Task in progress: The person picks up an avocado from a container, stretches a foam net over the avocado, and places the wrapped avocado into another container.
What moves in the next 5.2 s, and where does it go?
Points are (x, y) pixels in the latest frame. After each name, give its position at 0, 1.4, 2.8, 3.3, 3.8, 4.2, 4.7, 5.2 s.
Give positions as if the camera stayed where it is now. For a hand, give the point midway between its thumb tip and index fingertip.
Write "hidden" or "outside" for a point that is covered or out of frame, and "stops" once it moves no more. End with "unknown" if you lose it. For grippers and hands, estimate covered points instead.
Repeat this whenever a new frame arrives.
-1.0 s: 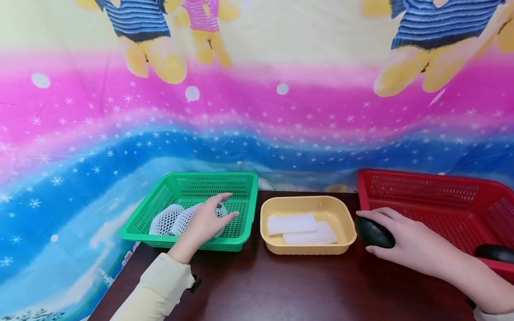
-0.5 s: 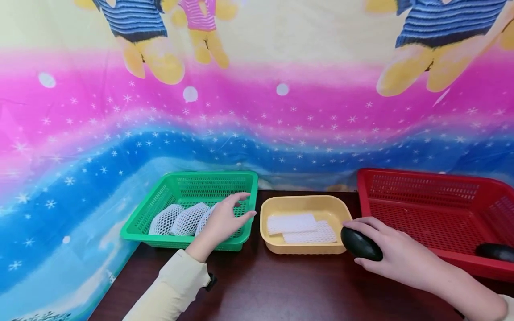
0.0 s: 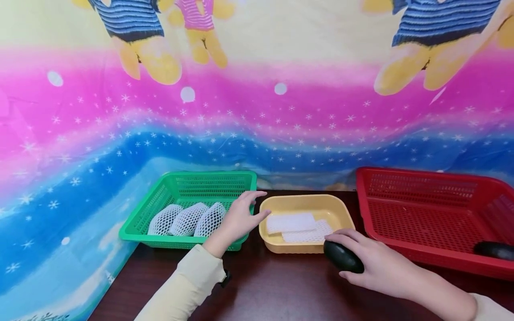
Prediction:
dark green avocado: (343, 257) (319, 283) (317, 281) (316, 285) stops
white foam net sleeve: (292, 223) (299, 224) (301, 215) (303, 215) (298, 218) (294, 222) (294, 237) (293, 253)
left hand: (271, 203) (293, 224) (294, 217) (294, 218) (289, 222) (285, 227) (287, 242) (299, 250)
right hand: (334, 258) (313, 287) (310, 281) (310, 279) (314, 270) (321, 246) (318, 250) (307, 271)

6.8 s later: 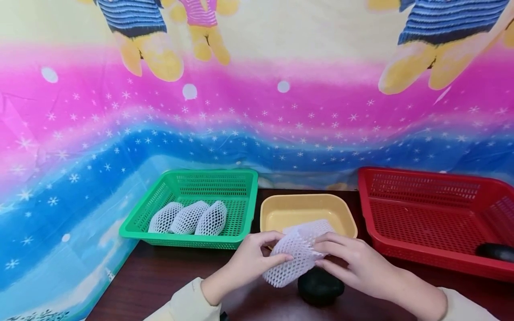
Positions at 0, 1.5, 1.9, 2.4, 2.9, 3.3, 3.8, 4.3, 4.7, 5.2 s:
white foam net sleeve: (291, 259) (290, 252) (286, 244) (273, 243) (271, 246) (272, 250) stops
left hand: (296, 251) (299, 255) (292, 247) (277, 246) (274, 249) (275, 253) stops
right hand: (317, 263) (317, 263) (319, 257) (328, 256) (325, 279) (321, 286) (319, 288) (315, 289) (316, 291) (319, 287)

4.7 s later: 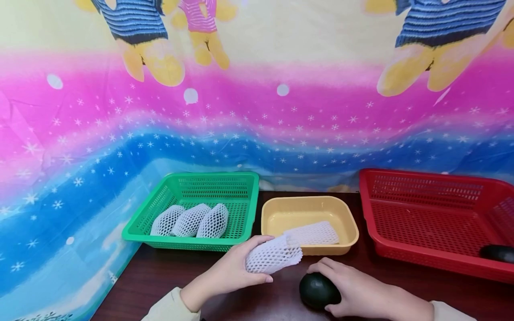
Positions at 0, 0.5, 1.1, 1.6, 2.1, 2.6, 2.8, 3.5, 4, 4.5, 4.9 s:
dark green avocado: (320, 291) (322, 288) (323, 283) (326, 258) (322, 257) (317, 257) (313, 259) (305, 258) (303, 260) (300, 264) (298, 260)
white foam net sleeve: (274, 255) (273, 255) (272, 256) (273, 257) (276, 260) (282, 260) (284, 261) (283, 261) (289, 264) (293, 267) (294, 262)
left hand: (277, 258) (277, 257) (274, 259) (275, 258) (279, 261) (288, 260) (291, 259) (293, 263) (301, 266) (307, 270) (305, 264)
right hand: (317, 293) (320, 290) (322, 286) (325, 261) (319, 261) (313, 261) (310, 261) (315, 264) (314, 266) (310, 272) (312, 264)

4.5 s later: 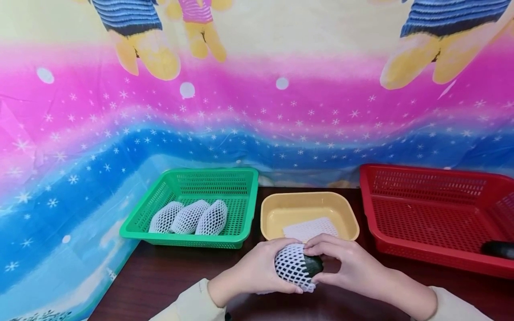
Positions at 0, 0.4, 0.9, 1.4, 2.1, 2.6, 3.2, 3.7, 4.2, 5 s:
dark green avocado: (300, 264) (298, 260) (297, 240) (294, 241) (290, 248) (290, 248) (293, 246) (289, 237) (259, 213) (232, 207)
white foam net sleeve: (293, 266) (294, 260) (291, 240) (292, 241) (294, 248) (295, 248) (300, 246) (296, 237) (264, 211) (236, 206)
left hand: (307, 268) (305, 262) (294, 242) (295, 243) (297, 248) (298, 250) (305, 247) (300, 238) (265, 214) (238, 207)
right hand: (311, 271) (312, 263) (323, 241) (326, 245) (321, 253) (321, 248) (336, 232) (329, 226) (323, 226) (331, 224)

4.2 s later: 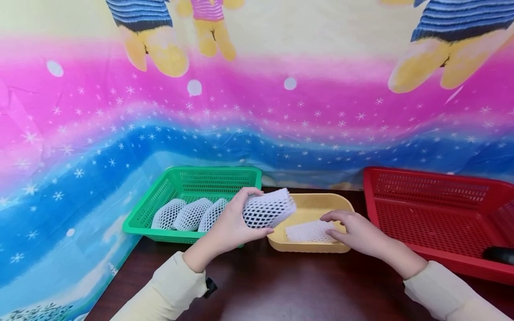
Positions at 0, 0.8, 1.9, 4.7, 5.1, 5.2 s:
dark green avocado: (264, 211) (236, 206) (239, 210) (237, 220) stops
dark green avocado: (500, 255) (500, 255) hidden hidden (472, 220) (467, 219)
white foam net sleeve: (269, 210) (239, 205) (241, 209) (237, 219) stops
left hand: (270, 213) (241, 206) (243, 211) (240, 211) (243, 202) (245, 200)
right hand: (326, 227) (335, 225) (436, 205) unknown

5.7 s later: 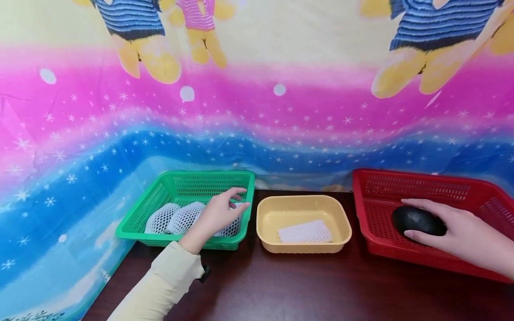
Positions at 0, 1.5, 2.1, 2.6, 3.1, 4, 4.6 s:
dark green avocado: (418, 223) (331, 271) (318, 282) (311, 286) (312, 286) (315, 279) (315, 279)
white foam net sleeve: (305, 233) (305, 233) (305, 233) (309, 231) (311, 229) (306, 210) (301, 215)
left hand: (251, 198) (295, 220) (298, 231) (297, 234) (298, 229) (295, 216) (288, 224)
right hand: (408, 219) (323, 271) (311, 285) (305, 287) (306, 287) (312, 271) (333, 237)

